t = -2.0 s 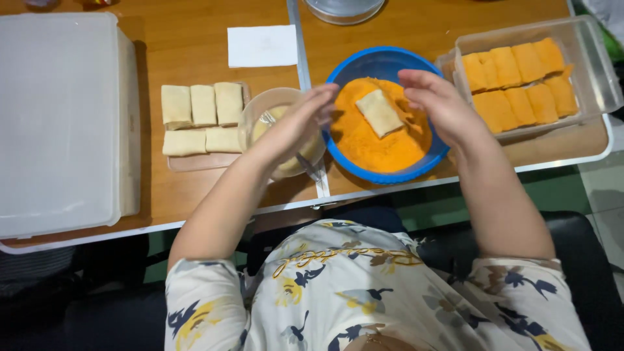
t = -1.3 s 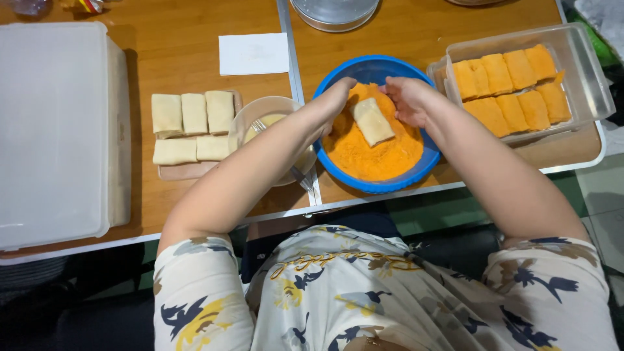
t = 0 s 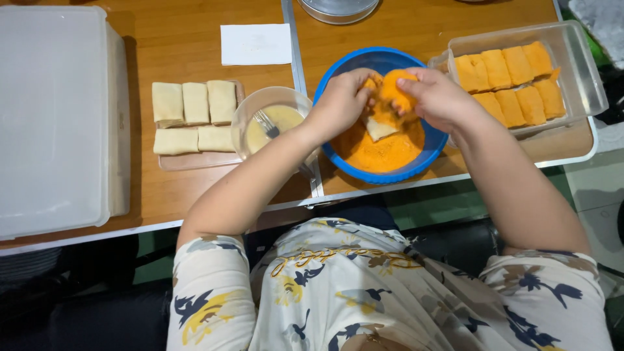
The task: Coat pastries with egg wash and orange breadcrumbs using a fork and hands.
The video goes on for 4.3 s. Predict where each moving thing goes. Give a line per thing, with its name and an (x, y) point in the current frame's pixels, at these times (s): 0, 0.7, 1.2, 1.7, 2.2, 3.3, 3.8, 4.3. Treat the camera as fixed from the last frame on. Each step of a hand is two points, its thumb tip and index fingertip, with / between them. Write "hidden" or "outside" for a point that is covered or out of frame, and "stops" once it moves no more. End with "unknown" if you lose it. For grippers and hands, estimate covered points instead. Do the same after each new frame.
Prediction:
orange breadcrumbs: (390, 96) (385, 134) (374, 156) stops
left hand: (370, 89)/(380, 83) (383, 122)/(382, 106) (403, 135)/(396, 104) (397, 121)/(398, 94) (384, 122)/(384, 104) (378, 129)/(375, 118) (386, 131)/(384, 121) (390, 137)/(386, 124)
right hand: (398, 81)/(389, 85) (398, 111)/(390, 96) (405, 98)/(396, 79) (400, 109)/(381, 97) (409, 146)/(409, 138) (411, 139)/(413, 140) (402, 148)/(397, 141) (399, 143)/(397, 139)

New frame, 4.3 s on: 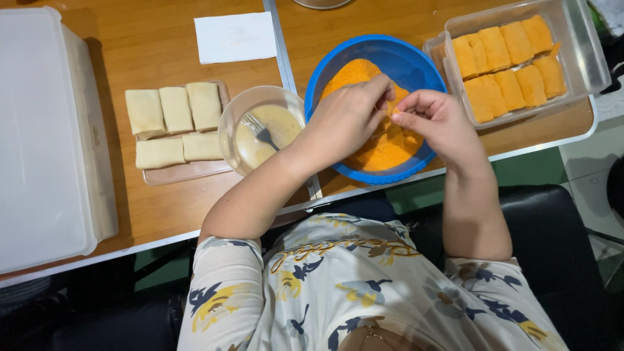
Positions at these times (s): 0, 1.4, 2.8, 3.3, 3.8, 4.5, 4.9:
left hand: (389, 110)/(384, 97) (398, 126)/(395, 107) (392, 109)/(395, 101) (394, 106)/(394, 98) (393, 118)/(406, 102) (386, 120)/(388, 105) (373, 102)/(360, 91)
right hand: (398, 117)/(396, 113) (404, 119)/(395, 117) (401, 110)/(394, 106) (403, 111)/(394, 104) (413, 108)/(407, 101) (623, 46)/(623, 33) (446, 81)/(439, 64)

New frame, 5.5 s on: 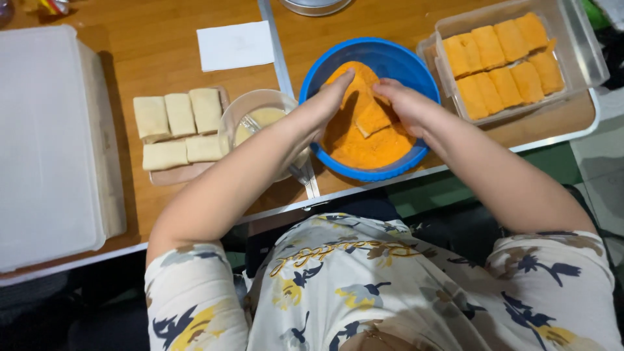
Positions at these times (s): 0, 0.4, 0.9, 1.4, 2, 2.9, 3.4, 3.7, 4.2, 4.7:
orange breadcrumbs: (365, 117) (362, 115) (362, 105) (365, 85) (360, 119) (364, 119) (368, 99) (365, 102) (366, 106) (372, 92)
left hand: (351, 70)/(347, 79) (349, 59)/(363, 80) (359, 68)/(352, 81) (345, 80)/(353, 69) (359, 111)/(358, 106) (361, 122)/(351, 119) (358, 74)/(343, 70) (361, 66)/(340, 66) (360, 67)/(355, 74) (355, 81)/(361, 73)
right hand: (374, 86)/(371, 83) (375, 69)/(362, 82) (365, 65)/(349, 69) (375, 76)/(365, 67) (382, 105)/(364, 95) (377, 102)/(365, 96) (362, 79)/(361, 61) (358, 68)/(353, 67) (358, 77)/(345, 74) (364, 82)/(359, 76)

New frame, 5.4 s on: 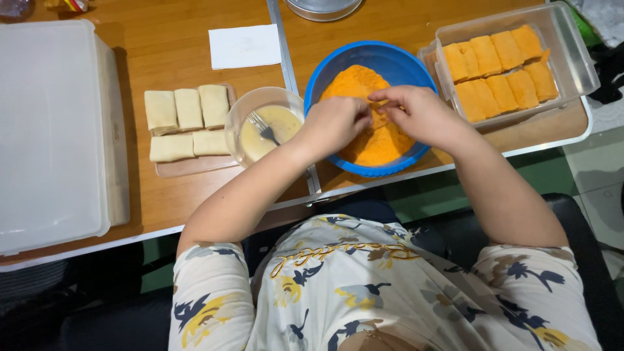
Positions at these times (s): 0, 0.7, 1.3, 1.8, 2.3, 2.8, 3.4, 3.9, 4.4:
orange breadcrumbs: (375, 115) (366, 115) (365, 117) (362, 117) (362, 116) (362, 118) (365, 119) (366, 121) (373, 123)
left hand: (369, 121)/(365, 119) (365, 154)/(357, 149) (366, 150)/(359, 142) (357, 138)/(347, 134) (359, 141)/(349, 133) (359, 151)/(346, 146) (359, 146)/(347, 148) (353, 146)/(342, 134) (366, 163)/(362, 156)
right hand: (390, 110)/(374, 98) (372, 119)/(363, 118) (374, 117)/(371, 112) (362, 129)/(359, 91) (362, 120)/(366, 80) (363, 140)/(361, 102) (379, 156)/(374, 113) (390, 127)/(388, 113) (395, 151)/(390, 150)

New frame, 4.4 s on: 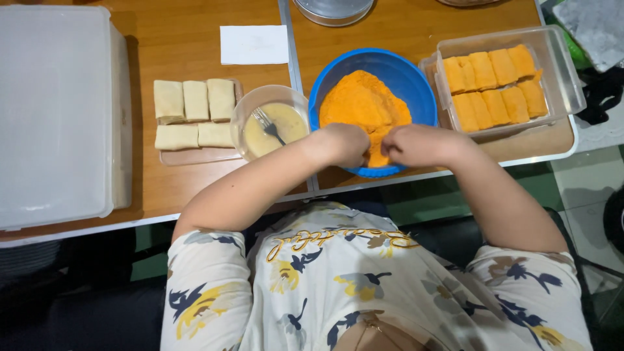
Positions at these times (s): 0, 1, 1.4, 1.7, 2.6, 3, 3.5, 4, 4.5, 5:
left hand: (363, 163)/(359, 157) (371, 162)/(362, 158) (378, 135)/(355, 129) (367, 131)/(354, 109) (350, 92)/(356, 86) (351, 114)/(355, 88) (349, 123)/(352, 89) (353, 129)/(355, 96) (364, 141)/(358, 107) (368, 141)/(378, 107)
right hand: (392, 152)/(386, 152) (408, 142)/(399, 144) (406, 113)/(397, 108) (370, 97)/(363, 91) (366, 70)/(357, 86) (369, 101)/(359, 98) (381, 113)/(374, 86) (371, 122)/(364, 95) (376, 141)/(369, 109) (380, 168)/(378, 132)

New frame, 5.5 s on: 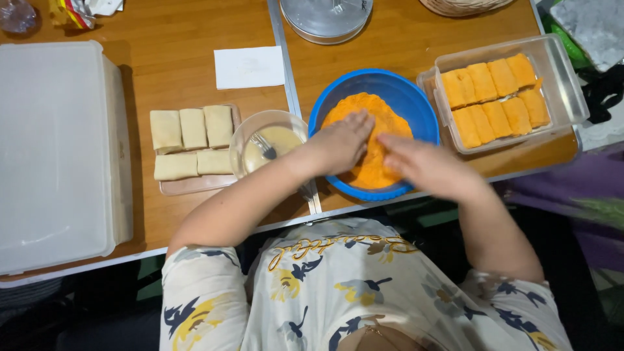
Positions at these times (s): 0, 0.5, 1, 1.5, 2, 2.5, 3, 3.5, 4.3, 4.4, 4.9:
left hand: (363, 146)/(370, 117) (360, 114)/(352, 119) (371, 118)/(365, 119) (366, 150)/(366, 115) (368, 155)/(370, 119) (371, 159)/(373, 122) (373, 162)/(375, 128) (376, 164)/(377, 130) (361, 142)/(354, 138) (360, 143)/(354, 133) (365, 159)/(358, 102)
right hand: (388, 164)/(381, 139) (378, 107)/(372, 117) (380, 116)/(369, 107) (371, 158)/(371, 122) (373, 161)/(377, 126) (376, 162)/(383, 125) (390, 146)/(381, 120) (390, 144)/(380, 127) (391, 127)/(390, 122) (391, 126)/(389, 123) (366, 131)/(367, 130)

